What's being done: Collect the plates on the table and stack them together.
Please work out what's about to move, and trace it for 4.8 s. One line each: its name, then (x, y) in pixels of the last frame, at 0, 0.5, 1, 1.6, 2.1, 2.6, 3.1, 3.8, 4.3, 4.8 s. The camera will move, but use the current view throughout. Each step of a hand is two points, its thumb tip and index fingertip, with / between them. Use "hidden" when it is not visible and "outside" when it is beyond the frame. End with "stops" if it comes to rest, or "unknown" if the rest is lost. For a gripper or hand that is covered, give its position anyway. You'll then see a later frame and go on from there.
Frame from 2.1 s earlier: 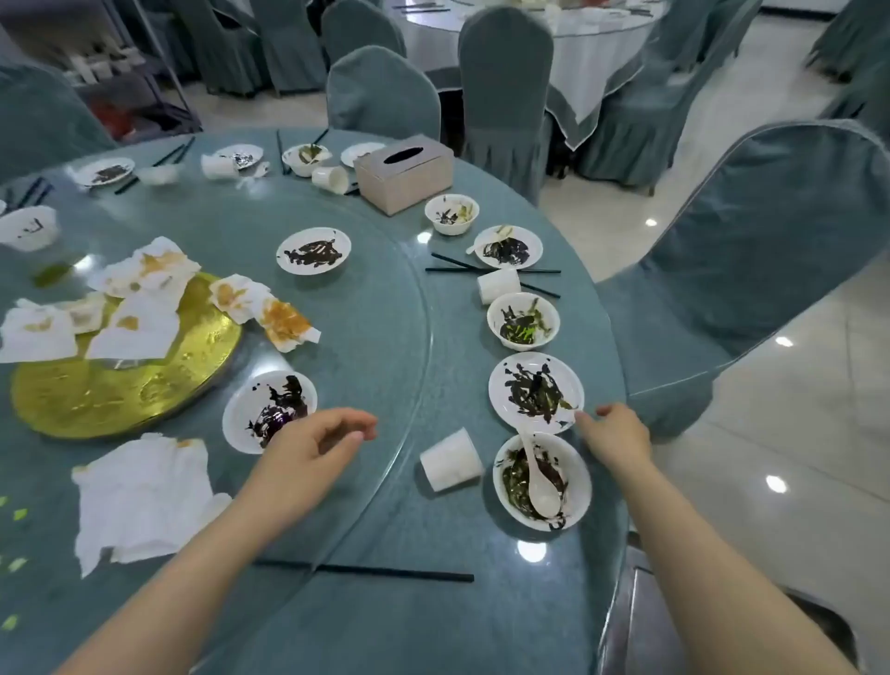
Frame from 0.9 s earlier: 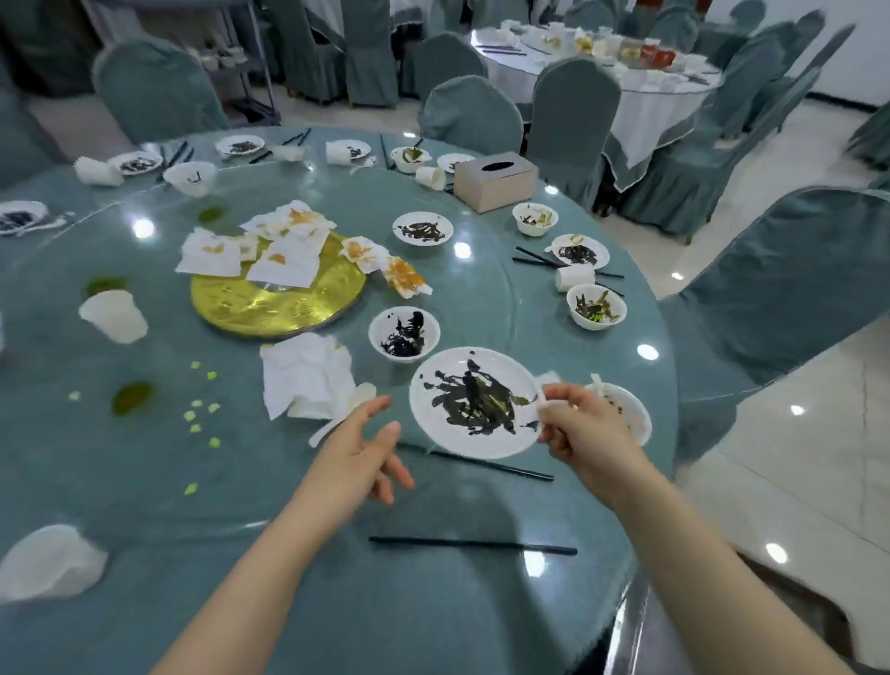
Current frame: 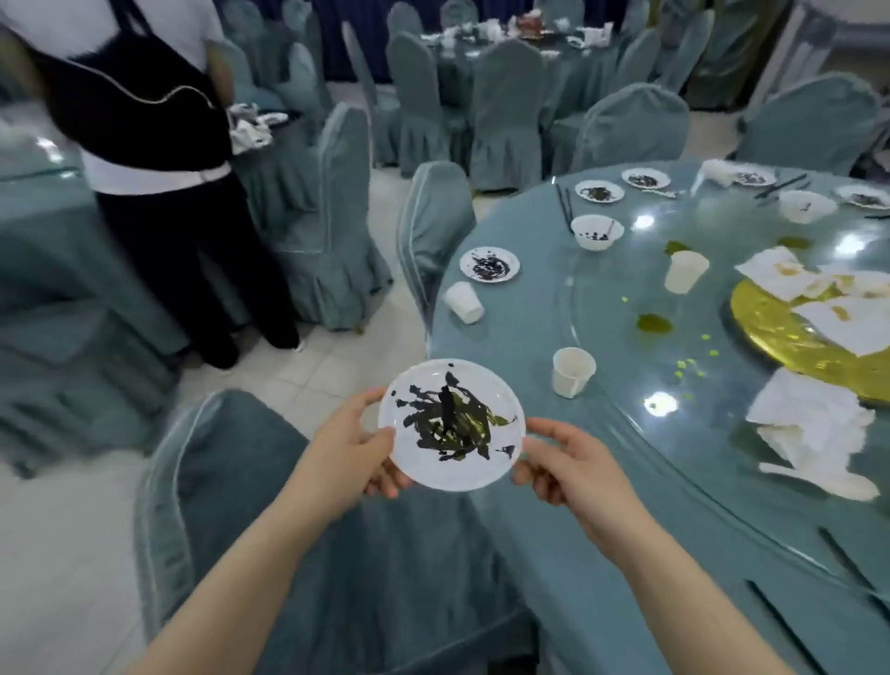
white plate with dark and green sauce: (451, 425) (24, 406) outside (147, 198) (322, 140) (420, 142) (452, 122) (499, 89) (551, 103) (608, 84)
white plate with dark sauce: (489, 264) (489, 264) (489, 264) (489, 264) (489, 264) (486, 275) (499, 199) (568, 176) (588, 192) (599, 162)
left hand: (391, 427)/(399, 391) outside outside (91, 185)/(103, 170) (283, 126)/(291, 115) (395, 123)/(406, 114) (430, 107)/(441, 102) (481, 76)/(489, 66) (541, 87)/(551, 82) (601, 71)/(611, 66)
right hand: (520, 440)/(510, 424) (223, 402)/(213, 405) (138, 343)/(132, 341) (295, 278)/(298, 274) (379, 244)/(387, 240) (484, 279)/(499, 290) (496, 207)/(503, 204) (568, 177)/(575, 188) (582, 197)/(586, 206) (599, 171)/(598, 171)

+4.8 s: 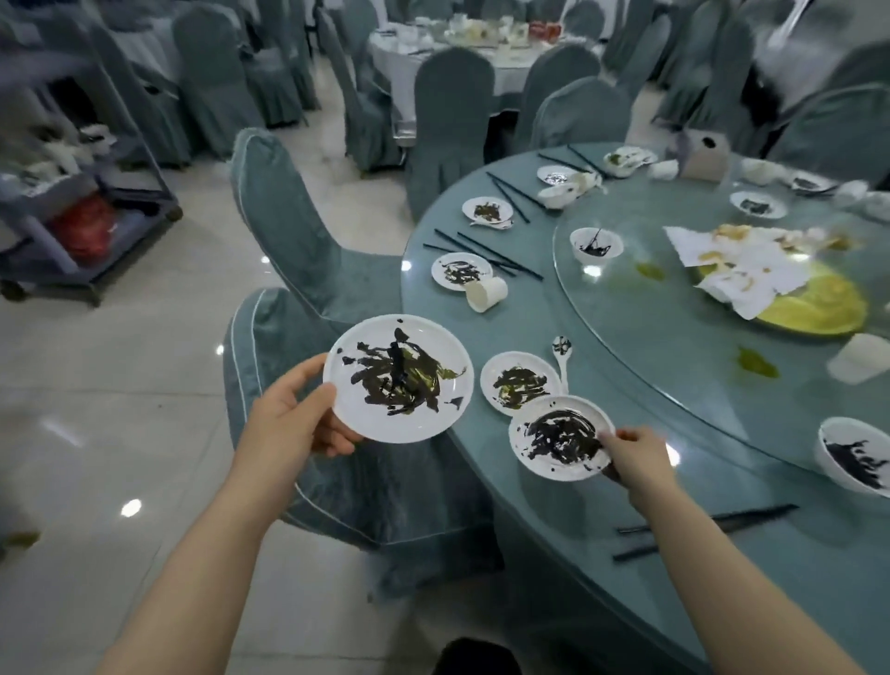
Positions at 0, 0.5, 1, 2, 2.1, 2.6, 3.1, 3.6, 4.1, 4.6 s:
white plate with dark and green sauce: (398, 377) (329, 282) (279, 270) hidden hidden hidden hidden hidden hidden hidden
white plate with dark sauce: (562, 437) (522, 379) (454, 332) (91, 247) (109, 224) (253, 145) (332, 142) (384, 150) (398, 163) (373, 149)
white plate with sauce streaks: (462, 271) (462, 271) (462, 271) (462, 271) (462, 271) (462, 271) (464, 270) (476, 234) (498, 227) (489, 216)
left hand: (329, 386)/(343, 355) (271, 289)/(282, 264) (220, 278)/(231, 259) (21, 239)/(36, 229) (63, 228)/(61, 212) (216, 150)/(218, 128) (309, 141)/(315, 125) (361, 145)/(370, 134) (377, 153)/(386, 142) (352, 142)/(360, 129)
right hand: (600, 437)/(603, 439) (546, 396)/(547, 400) (484, 347)/(481, 344) (146, 250)/(106, 224) (154, 225)/(123, 199) (350, 225)/(344, 224) (449, 277)/(432, 281) (469, 237)/(476, 238) (500, 218)/(509, 227) (490, 209)/(487, 215)

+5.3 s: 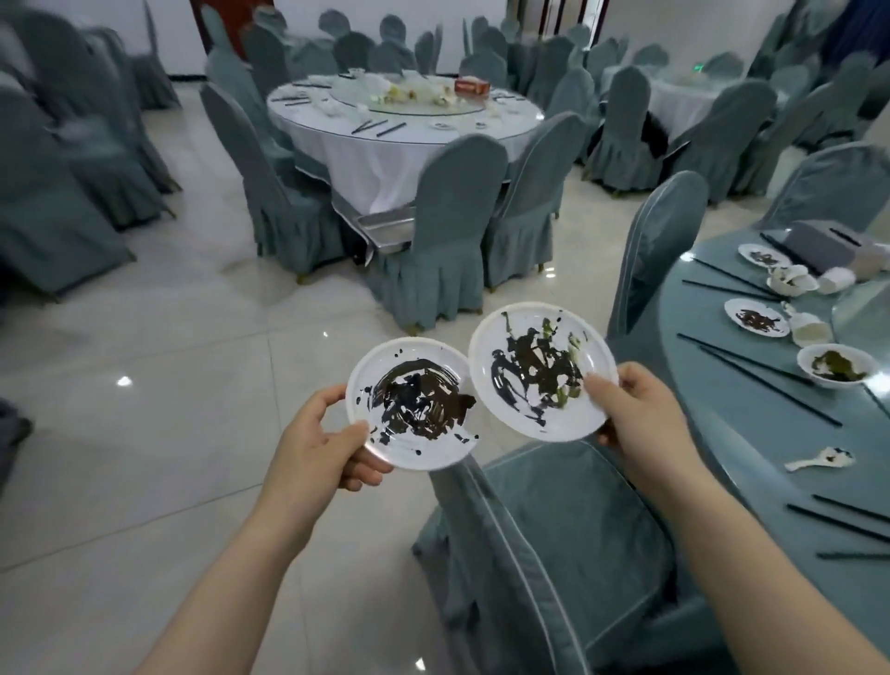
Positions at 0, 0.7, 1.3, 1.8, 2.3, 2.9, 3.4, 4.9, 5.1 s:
white plate with dark sauce: (414, 404) (234, 337) hidden hidden hidden hidden hidden hidden hidden
white plate with sauce streaks: (542, 372) (279, 361) (333, 245) (441, 205) (560, 185) (664, 176) (715, 197) (721, 177) (720, 174)
white plate with dark brown sauce: (756, 317) (756, 317) (756, 317) (756, 317) (756, 317) (756, 317) (752, 313) (754, 247) (751, 245)
white plate with green sauce smears: (763, 256) (763, 256) (763, 256) (763, 256) (763, 256) (763, 256) (763, 256) hidden (744, 247)
left hand: (362, 424)/(364, 389) (194, 352)/(200, 331) (297, 233)/(298, 217) (410, 185)/(418, 173) (534, 164)/(542, 151) (642, 153)/(654, 145) (702, 173)/(712, 167) (708, 156)/(717, 152) (706, 153)/(714, 150)
right hand: (586, 377)/(589, 385) (308, 322)/(302, 339) (379, 234)/(369, 243) (495, 238)/(486, 238) (623, 248)/(617, 246) (681, 269)/(680, 267) (737, 319)/(729, 327) (749, 253)/(750, 255) (748, 250)/(751, 255)

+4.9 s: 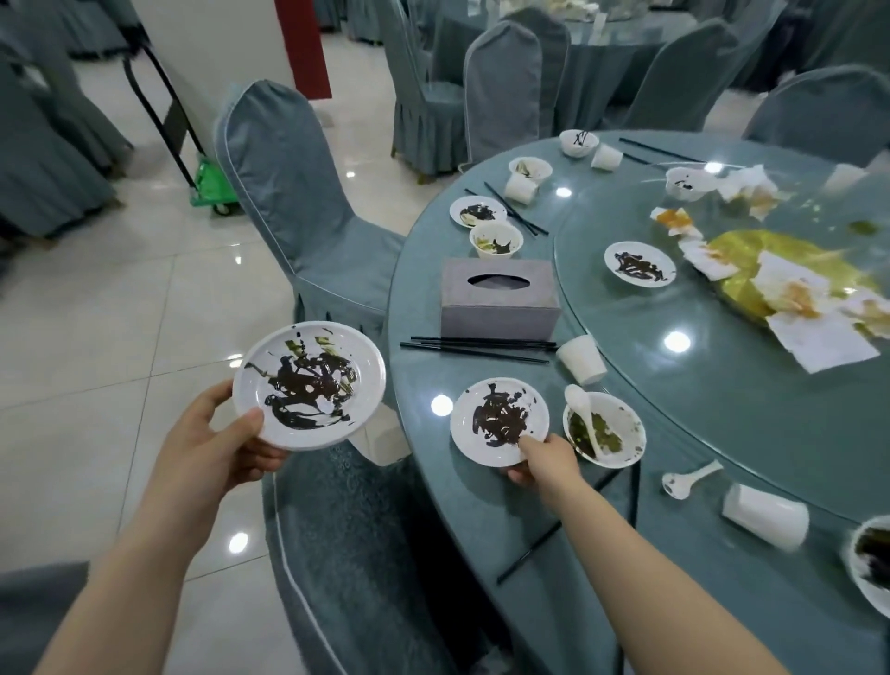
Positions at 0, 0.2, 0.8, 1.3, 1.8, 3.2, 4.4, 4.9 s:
white plate with sauce streaks: (310, 384) (310, 395) (244, 431) (38, 403) hidden hidden hidden hidden
white plate with dark brown sauce: (501, 420) (521, 446) (376, 487) outside outside (284, 38) (420, 63) (432, 55)
white plate with black sauce: (477, 212) (477, 212) (477, 212) (477, 212) (477, 212) (477, 212) (477, 212) (492, 194)
white ceramic spoon: hidden hidden hidden hidden hidden (436, 175) (516, 212) (517, 217)
left hand: (257, 414)/(253, 380) (257, 431)/(252, 396) (188, 476)/(178, 442) outside (64, 290)/(76, 282) (326, 126)/(333, 114) (410, 133)/(418, 124) (423, 128)/(431, 119)
right hand: (518, 442)/(518, 439) (535, 456)/(531, 447) (473, 430)/(479, 425) (195, 372)/(198, 361) (168, 297)/(153, 272) (424, 199)/(427, 195) (522, 228)/(520, 227) (513, 205)/(517, 206)

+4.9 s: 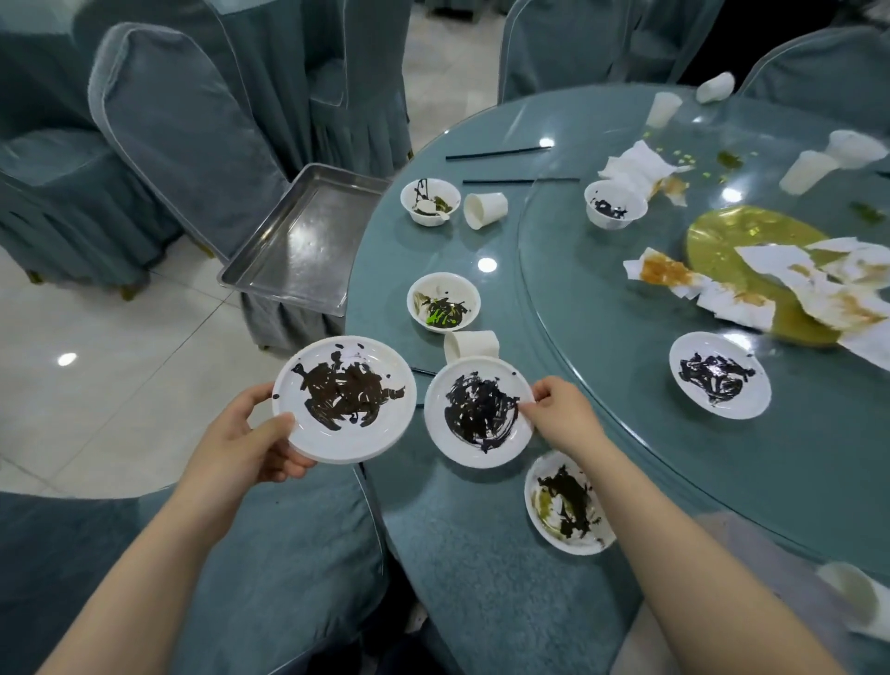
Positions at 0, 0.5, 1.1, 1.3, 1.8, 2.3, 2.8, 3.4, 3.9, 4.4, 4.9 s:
white plate with dark brown sauce: (343, 398) (490, 347) (538, 343) (522, 340) (417, 345) (339, 395) hidden hidden hidden hidden hidden
white plate with black sauce: (480, 412) (722, 364) (718, 380) (701, 367) (547, 315) (376, 391) (314, 437) (385, 380) (524, 307) (510, 292) (464, 278)
white plate with dark sauce streaks: (719, 374) (719, 374) (719, 374) (679, 368) hidden hidden hidden hidden hidden hidden hidden
white bowl with bright green leftovers: (444, 302) (444, 302) (444, 302) (444, 302) (444, 302) (444, 302) (444, 302) (444, 302) (444, 302) (425, 297) (382, 292)
left hand: (288, 417)/(292, 390) (442, 353)/(448, 328) (494, 342)/(500, 318) (476, 343)/(484, 318) (365, 361)/(363, 331) (291, 418)/(294, 386) (246, 446)/(252, 413) (318, 365)/(330, 359) (401, 303)/(397, 309) (397, 312)/(401, 299) (352, 310)/(356, 291)
right hand: (522, 405)/(527, 402) (756, 402)/(751, 400) (749, 403)/(741, 409) (723, 387)/(723, 387) (589, 327)/(586, 310) (420, 373)/(404, 344) (372, 449)/(354, 408) (433, 393)/(425, 385) (554, 324)/(550, 321) (536, 300)/(537, 301) (491, 287)/(485, 288)

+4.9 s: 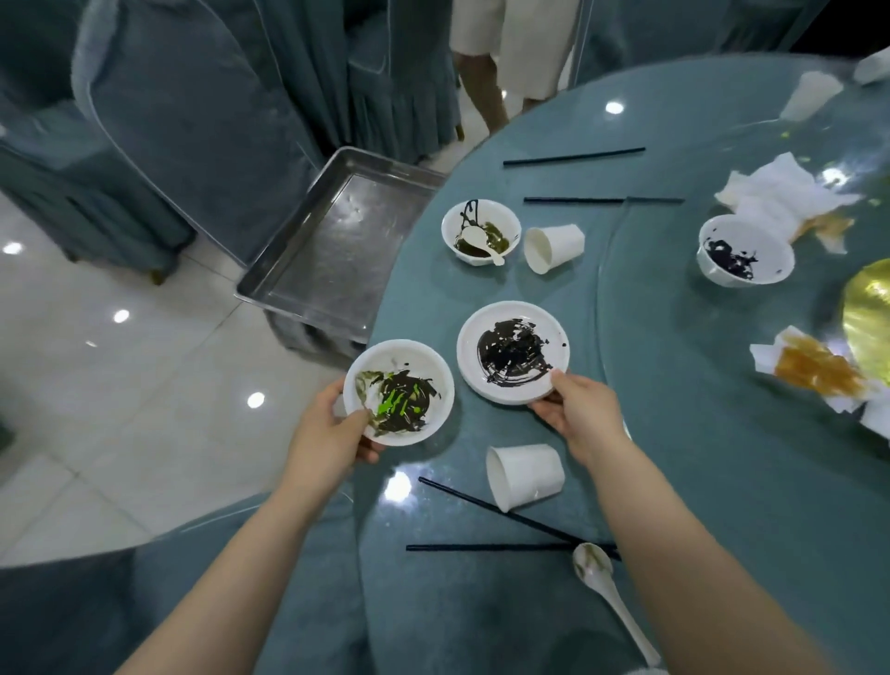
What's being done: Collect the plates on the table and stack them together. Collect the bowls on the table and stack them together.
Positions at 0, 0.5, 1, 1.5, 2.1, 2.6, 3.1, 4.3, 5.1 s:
white bowl with bright green leftovers: (399, 392) (375, 468) (301, 625) outside outside hidden hidden hidden hidden
left hand: (359, 413)/(365, 384) (330, 489)/(347, 454) (260, 615)/(278, 599) outside/(279, 669) outside outside outside outside outside
right hand: (550, 374)/(541, 374) (652, 568)/(638, 554) outside outside outside outside outside outside outside

